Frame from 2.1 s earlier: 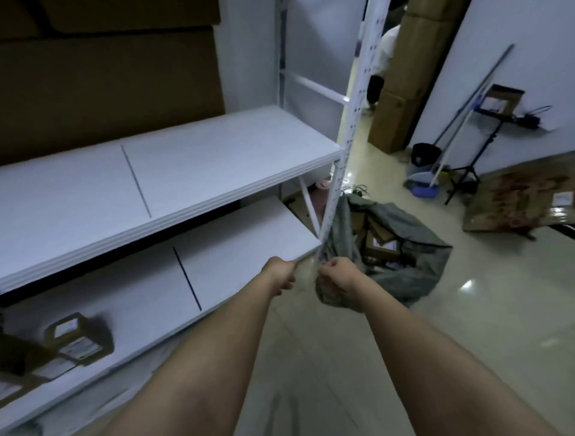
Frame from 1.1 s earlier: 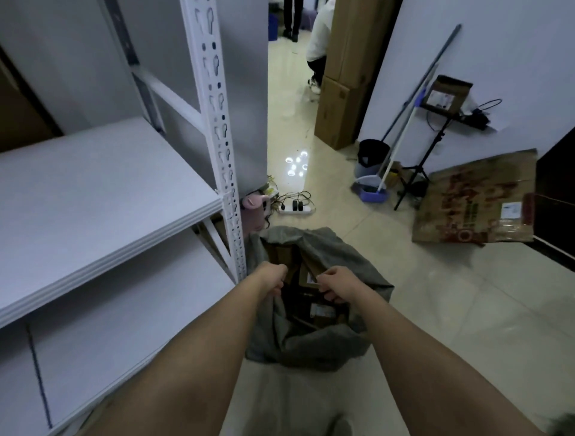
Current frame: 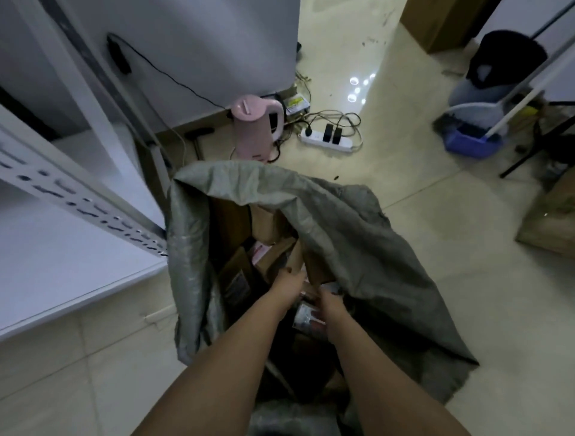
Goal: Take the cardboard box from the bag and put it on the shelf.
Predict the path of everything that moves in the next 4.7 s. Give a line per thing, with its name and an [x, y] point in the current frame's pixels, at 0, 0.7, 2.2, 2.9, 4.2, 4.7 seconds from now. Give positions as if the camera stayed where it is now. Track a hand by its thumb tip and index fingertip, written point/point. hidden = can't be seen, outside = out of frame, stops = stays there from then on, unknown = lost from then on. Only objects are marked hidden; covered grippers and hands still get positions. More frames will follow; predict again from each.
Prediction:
left hand: [305, 266]/[303, 273] [311, 253]/[294, 265] unknown
right hand: [313, 283]/[312, 292] [334, 272]/[322, 271] unknown

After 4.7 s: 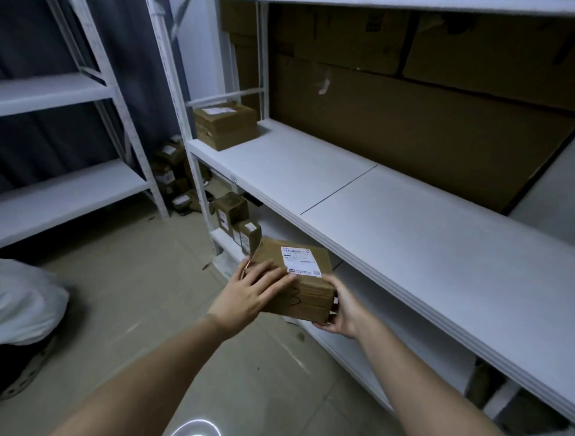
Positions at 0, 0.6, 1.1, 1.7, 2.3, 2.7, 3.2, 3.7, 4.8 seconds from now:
flat cardboard box marked 6-3: [292, 280] [239, 254] [220, 245] [243, 247] [262, 265] [265, 264] [269, 259] [269, 257] [273, 255]
left hand: [258, 310]/[289, 269] [203, 245]/[205, 242] [188, 234]/[197, 230] [223, 240]/[226, 238] [242, 268]/[245, 261] [246, 267]/[249, 261] [250, 267]/[254, 260] [249, 265]/[254, 259] [233, 231]/[233, 233]
right hand: [316, 277]/[313, 293] [256, 252]/[253, 266] [237, 244]/[230, 257] [258, 251]/[256, 263] [271, 270]/[275, 277] [265, 272]/[277, 278] [272, 268]/[281, 272] [274, 266]/[282, 269] [245, 251]/[244, 253]

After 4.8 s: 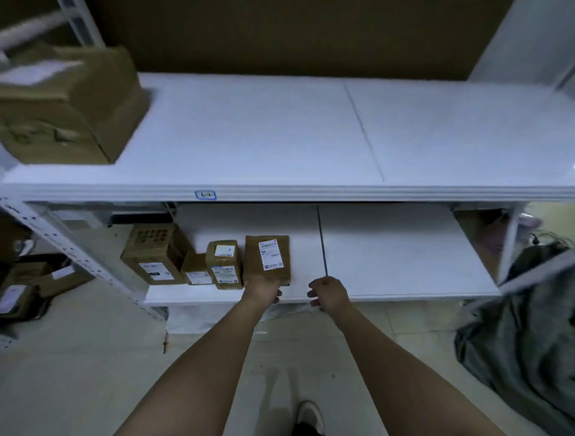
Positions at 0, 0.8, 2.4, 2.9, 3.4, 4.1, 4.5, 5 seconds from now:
left hand: [281, 274]/[281, 277] outside unknown
right hand: [311, 284]/[309, 288] outside outside outside outside outside outside outside

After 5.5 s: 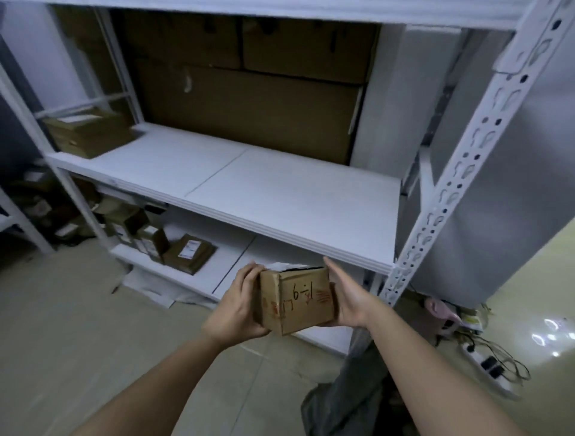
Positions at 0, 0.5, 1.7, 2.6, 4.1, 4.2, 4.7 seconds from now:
cardboard box with red print marked 6-1: [296, 298] [201, 213] outside outside outside stops
left hand: [277, 327]/[265, 265] [139, 207]/[139, 200] outside outside outside outside outside
right hand: [323, 257]/[303, 285] [222, 189]/[209, 211] outside outside outside outside outside

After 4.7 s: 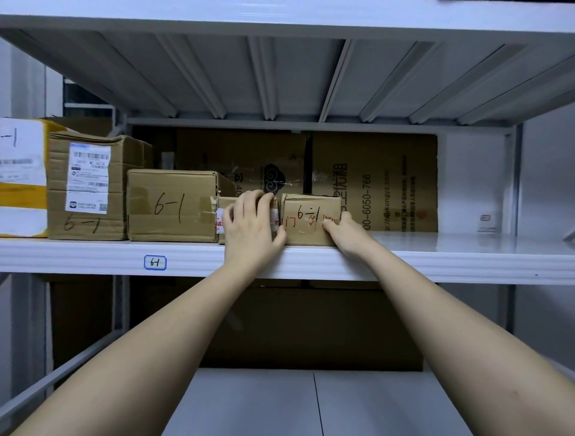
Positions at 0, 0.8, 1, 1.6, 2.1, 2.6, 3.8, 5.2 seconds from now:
left hand: [278, 224]/[267, 194] [443, 410]/[439, 371] outside outside outside outside outside outside
right hand: [325, 218]/[337, 220] [466, 375]/[458, 359] outside outside outside outside outside outside

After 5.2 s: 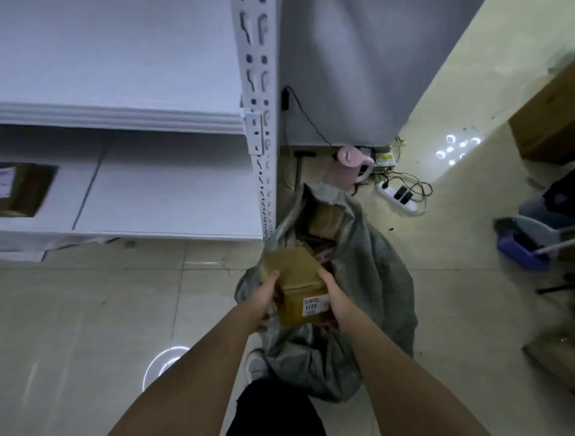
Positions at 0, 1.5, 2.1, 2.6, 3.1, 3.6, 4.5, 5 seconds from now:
yellow-taped cardboard box marked 6-2: [296, 285] outside outside hidden outside outside outside outside
left hand: [278, 270]/[270, 290] outside unknown
right hand: [316, 269]/[316, 288] outside unknown

